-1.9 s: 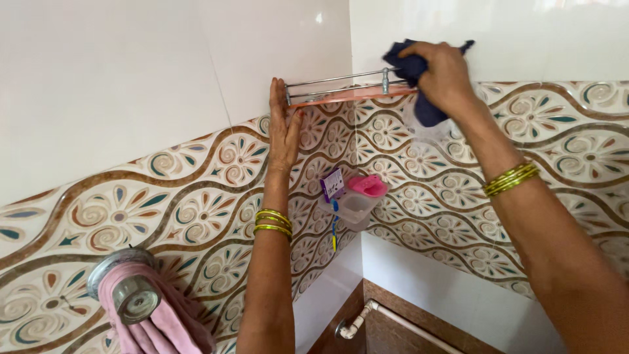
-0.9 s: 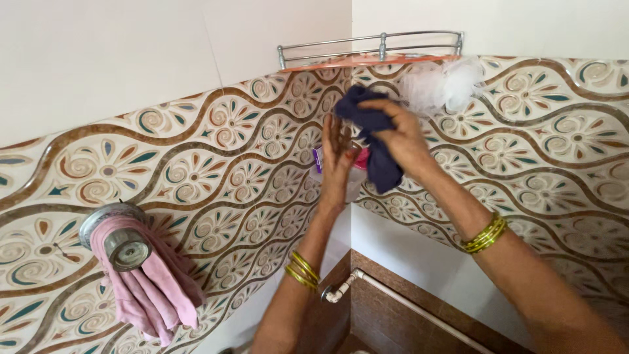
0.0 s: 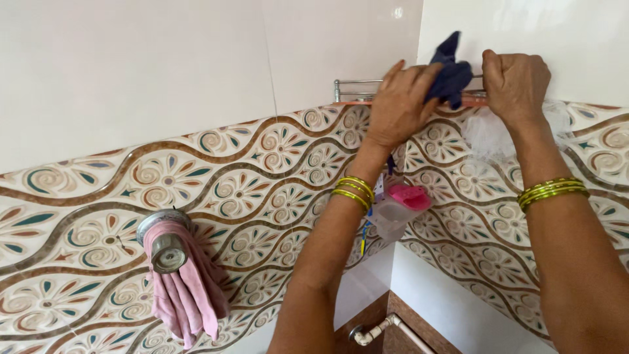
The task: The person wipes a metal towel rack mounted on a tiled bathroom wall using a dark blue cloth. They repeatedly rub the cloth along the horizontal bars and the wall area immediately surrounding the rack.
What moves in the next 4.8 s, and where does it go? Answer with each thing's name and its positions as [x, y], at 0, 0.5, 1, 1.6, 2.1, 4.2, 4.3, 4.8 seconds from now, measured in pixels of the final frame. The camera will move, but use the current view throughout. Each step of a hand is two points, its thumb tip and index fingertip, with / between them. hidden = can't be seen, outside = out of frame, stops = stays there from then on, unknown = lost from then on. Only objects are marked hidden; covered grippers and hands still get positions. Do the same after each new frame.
dark blue cloth: [444, 81] [420, 82] [360, 105] [457, 102] [376, 114] [351, 118] [356, 116] [412, 105]
left hand: [433, 99]/[432, 64] [428, 93]/[434, 61] [370, 80]/[370, 62] [450, 117]/[469, 90] [373, 108]/[370, 83] [362, 81]/[352, 68] [362, 83]/[354, 71] [428, 77]/[421, 57]
right hand: [493, 55]/[495, 91] [491, 51]/[495, 88] [499, 55]/[498, 81] [501, 53]/[496, 79] [500, 60]/[500, 73] [497, 65]/[500, 78] stops

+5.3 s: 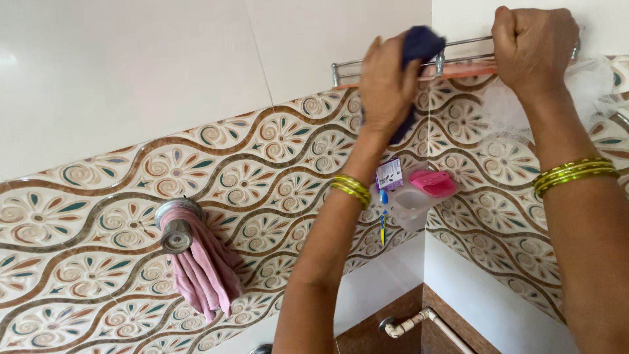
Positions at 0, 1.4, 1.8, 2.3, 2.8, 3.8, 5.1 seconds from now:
dark blue cloth: [418, 57] [426, 58] [382, 74] [511, 41] [363, 78] [377, 71] [447, 48]
left hand: [416, 59]/[405, 32] [419, 60]/[411, 33] [367, 60]/[353, 40] [502, 44]/[503, 10] [342, 61]/[329, 45] [355, 62]/[347, 45] [444, 49]/[433, 19]
right hand: [507, 14]/[513, 46] [505, 15]/[509, 51] [507, 16]/[509, 49] [552, 14]/[537, 31] [550, 4]/[522, 43] [541, 8]/[519, 49] [549, 10]/[529, 49]

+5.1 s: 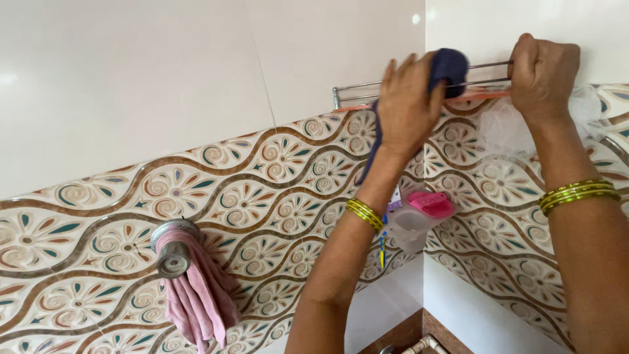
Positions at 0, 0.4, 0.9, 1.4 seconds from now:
dark blue cloth: [442, 77] [434, 77] [383, 90] [492, 69]
left hand: [440, 78]/[429, 51] [421, 87]/[415, 61] [371, 82]/[366, 68] [483, 81]/[482, 46]

